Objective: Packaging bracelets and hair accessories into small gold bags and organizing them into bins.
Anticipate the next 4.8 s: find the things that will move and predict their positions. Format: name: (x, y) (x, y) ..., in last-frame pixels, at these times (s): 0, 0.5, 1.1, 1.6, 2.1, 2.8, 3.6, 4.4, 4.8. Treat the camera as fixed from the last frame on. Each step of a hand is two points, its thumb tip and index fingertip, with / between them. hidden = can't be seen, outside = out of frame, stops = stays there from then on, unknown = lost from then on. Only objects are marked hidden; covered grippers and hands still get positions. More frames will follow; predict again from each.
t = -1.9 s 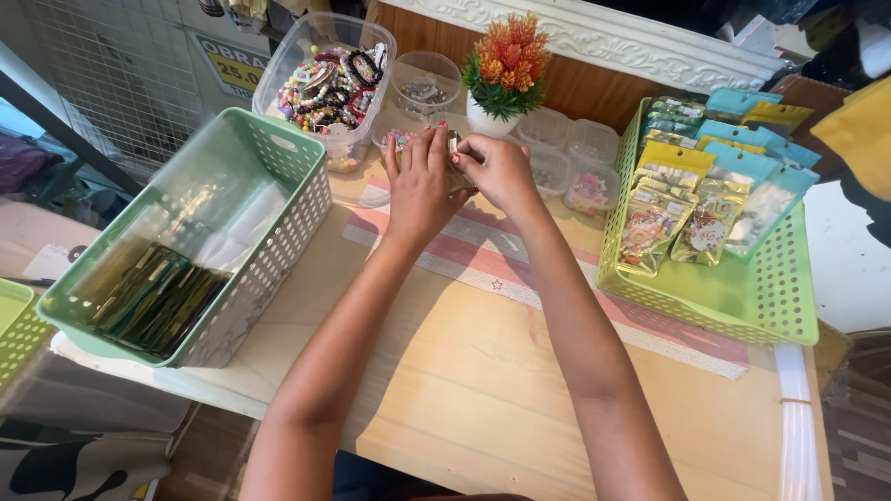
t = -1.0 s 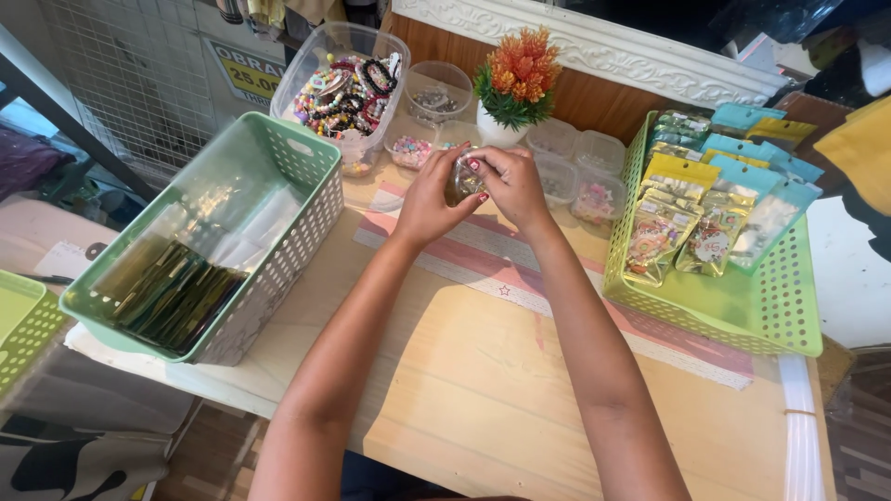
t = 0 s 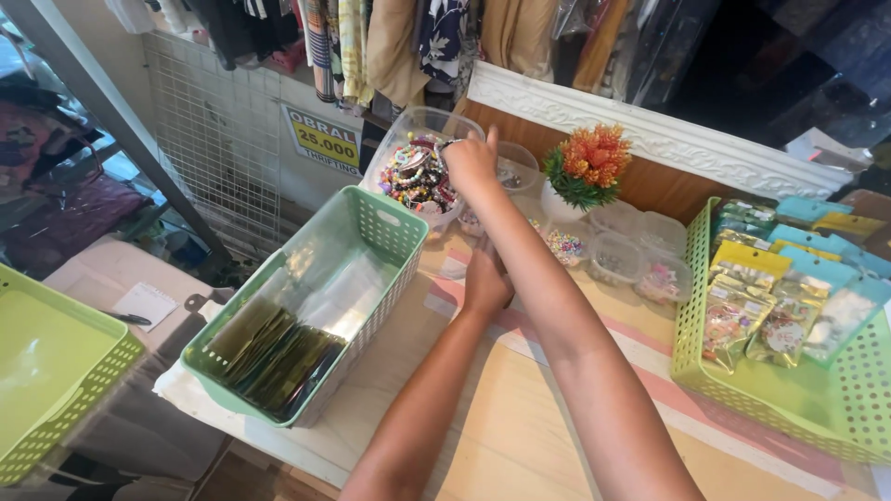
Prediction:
gold foil zip bag: (503, 243) (500, 241) (518, 255) (516, 255) (512, 245) (506, 233) (517, 248) (515, 245) (510, 243)
black beaded bracelet: (445, 150) (485, 173) (527, 263) (530, 266) (522, 259) (515, 262) (528, 252) (527, 240) (537, 253)
left hand: (526, 259)/(510, 228) (528, 251)/(475, 214) (514, 253)/(515, 242) (514, 256)/(508, 248) (499, 242)/(497, 241) (491, 231)/(490, 240) (497, 234)/(503, 242) (497, 232)/(501, 243) (505, 236)/(490, 239)
right hand: (460, 162)/(453, 165) (500, 153)/(491, 150) (532, 235)/(527, 231) (528, 245)/(520, 235) (534, 244)/(532, 234) (522, 253)/(522, 247) (540, 238)/(539, 234) (552, 230)/(552, 228) (547, 232)/(549, 229)

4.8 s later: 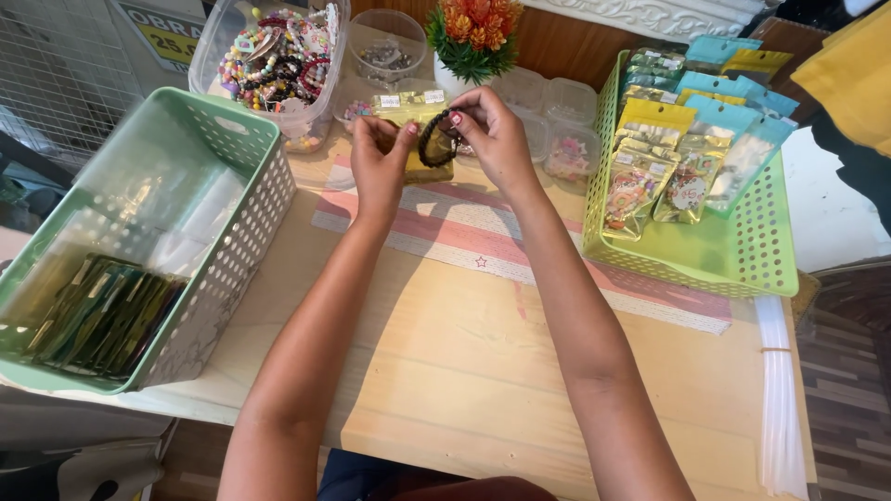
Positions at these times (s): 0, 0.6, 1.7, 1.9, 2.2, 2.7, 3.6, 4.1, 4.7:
gold foil zip bag: (416, 134) (457, 177) (457, 204) (460, 203) (459, 202) (468, 182) (447, 156) (438, 153) (436, 154)
black beaded bracelet: (440, 139) (492, 107) (464, 155) (466, 160) (455, 214) (466, 188) (443, 160) (435, 157) (441, 161)
left hand: (408, 126)/(392, 132) (447, 160)/(441, 147) (409, 148)/(494, 159) (426, 180)/(498, 172) (420, 179)/(497, 170) (449, 148)/(474, 152) (428, 121)/(428, 123) (425, 121)/(422, 122) (429, 123)/(418, 115)
right hand: (453, 114)/(455, 109) (504, 85)/(507, 72) (458, 153)/(453, 132) (460, 156)/(456, 137) (463, 153)/(459, 130) (477, 157)/(476, 136) (448, 127)/(458, 114) (452, 125)/(463, 111) (455, 122)/(466, 107)

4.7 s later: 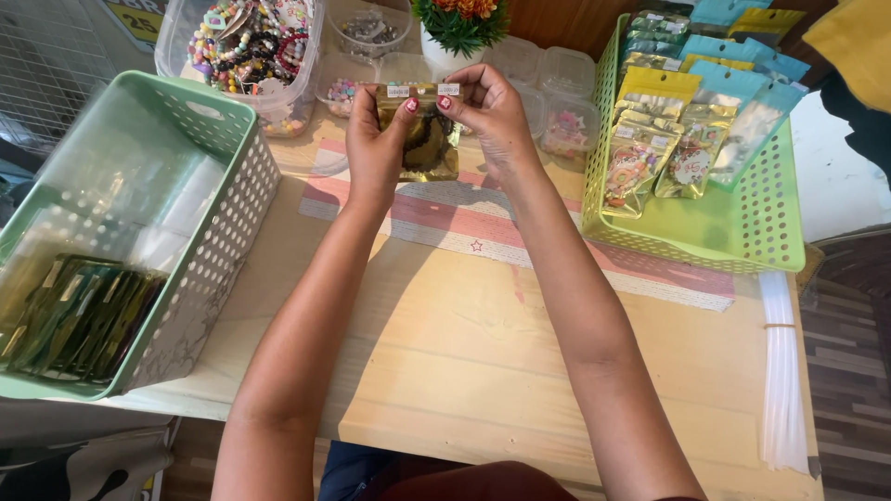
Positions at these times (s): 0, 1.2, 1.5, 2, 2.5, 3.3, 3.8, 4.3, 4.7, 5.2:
gold foil zip bag: (422, 135) (430, 143) (426, 132) (421, 127) (414, 164) (417, 114) (420, 123) (424, 135) (421, 138) (429, 120)
black beaded bracelet: (427, 142) hidden hidden hidden (411, 178) (422, 122) (426, 132) (422, 145) (424, 148) (437, 133)
left hand: (412, 102)/(401, 93) (417, 112)/(413, 117) (410, 101)/(406, 101) (397, 95)/(399, 94) (424, 123)/(442, 127) (417, 108)/(406, 87) (414, 109)/(410, 94) (420, 109)/(416, 97) (404, 105)/(405, 103) (404, 111)/(398, 95)
right hand: (440, 99)/(451, 83) (430, 128)/(446, 112) (436, 118)/(445, 108) (440, 102)/(451, 107) (419, 135)/(425, 118) (430, 126)/(436, 93) (433, 131)/(434, 105) (435, 109)/(444, 110) (444, 104)/(445, 111) (448, 126)/(449, 97)

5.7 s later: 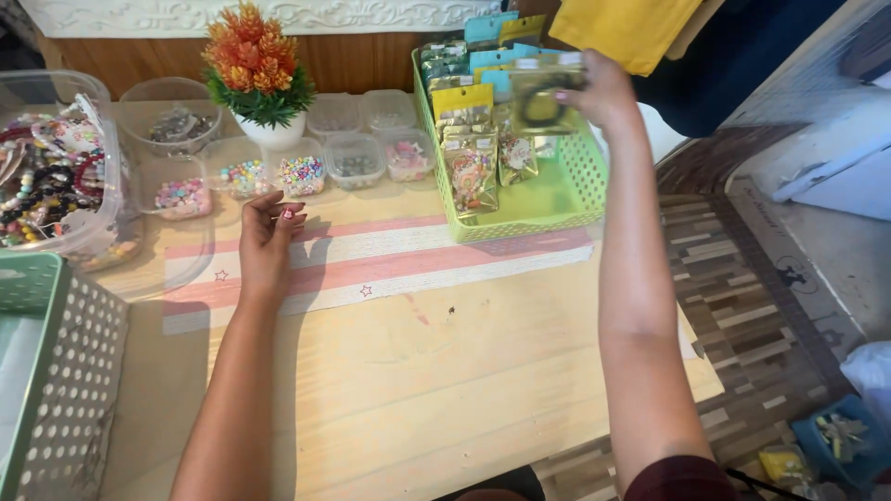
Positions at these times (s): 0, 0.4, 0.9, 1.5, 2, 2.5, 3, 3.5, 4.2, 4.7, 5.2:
gold foil zip bag: (546, 95) (557, 133) (560, 137) (554, 128) stops
black beaded bracelet: (543, 104) (556, 141) (557, 148) (552, 139) stops
gold foil zip bag: hidden hidden hidden hidden hidden hidden hidden hidden outside (132, 279) (252, 225)
left hand: (288, 210)/(280, 195) (293, 212)/(288, 197) (295, 217)/(290, 201) (299, 217)/(297, 204) (298, 217)/(298, 204) (301, 216)/(300, 203) (313, 208)/(311, 196) (299, 210)/(295, 199) (299, 213)/(295, 202) (243, 202)/(250, 180) (244, 204)/(224, 187)
right hand: (556, 96)/(572, 72) (566, 138)/(577, 113) (567, 145)/(571, 145) (554, 187)/(544, 163) (525, 200)/(520, 178) (515, 206)/(510, 172) (321, 231)/(305, 208) outside outside (167, 219)/(152, 194) (259, 196)/(228, 176)

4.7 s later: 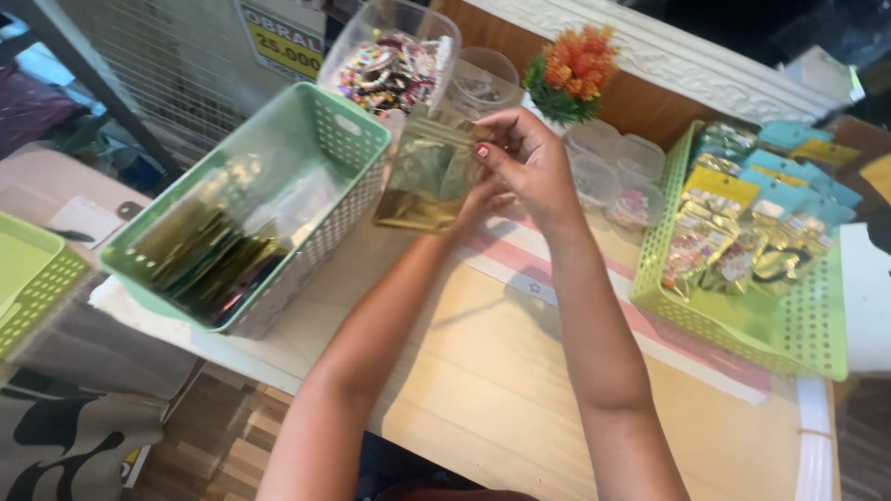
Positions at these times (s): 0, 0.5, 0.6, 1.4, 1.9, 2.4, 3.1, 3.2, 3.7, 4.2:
gold foil zip bag: (429, 174) (491, 184) (492, 184) (497, 193) (512, 173) (523, 172) (516, 180) (514, 179) (512, 185) hidden
left hand: (491, 164)/(502, 151) (493, 166)/(487, 145) (493, 166)/(487, 147) (497, 172)/(492, 138) (531, 198)/(500, 128) (539, 198)/(510, 128) (539, 192)/(521, 140) (534, 187)/(523, 146) (529, 186)/(511, 158) (521, 208)/(517, 185)
right hand: (478, 147)/(482, 125) (517, 166)/(510, 140) (517, 170)/(507, 139) (514, 172)/(502, 154) (524, 163)/(530, 159) (531, 152)/(535, 141) (522, 164)/(523, 158) (521, 162)/(520, 156) (527, 154)/(528, 149) (407, 68)/(400, 45)

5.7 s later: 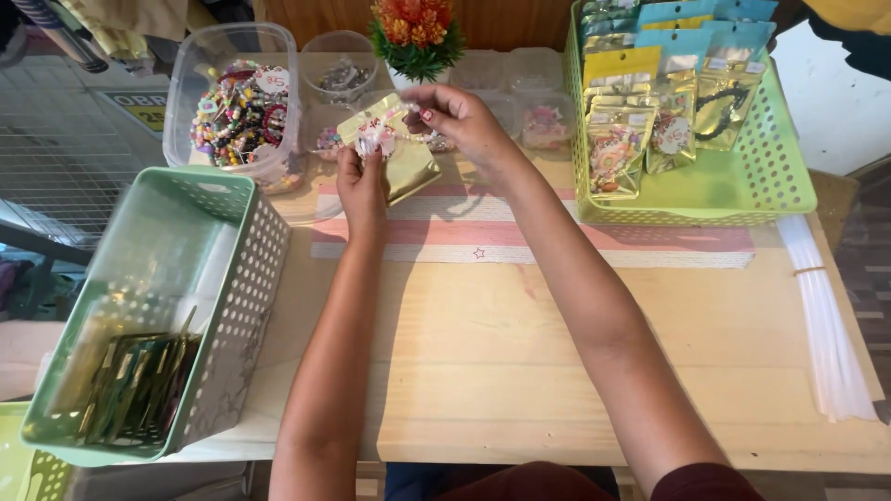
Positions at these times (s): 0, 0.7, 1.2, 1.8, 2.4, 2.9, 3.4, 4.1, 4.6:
gold foil zip bag: (394, 150) (410, 160) (405, 160) (401, 164) (402, 164) (410, 157) (422, 174) (405, 152) (420, 166)
pale pink beaded bracelet with round tag: (404, 125) (425, 174) (425, 159) (411, 167) (409, 163) (417, 161) (417, 175) (426, 158) (446, 141)
left hand: (367, 148)/(371, 145) (405, 154)/(395, 154) (393, 147)/(392, 148) (394, 146)/(389, 153) (413, 154)/(389, 152) (410, 154)/(403, 147) (401, 149)/(410, 157) (396, 149)/(397, 152) (413, 155)/(416, 153)
right hand: (422, 109)/(406, 84) (411, 148)/(410, 136) (408, 138)/(412, 124) (419, 113)/(414, 130) (414, 117)/(390, 101) (424, 109)/(416, 105) (413, 152)/(405, 120) (439, 127)/(449, 85) (431, 111)/(435, 104)

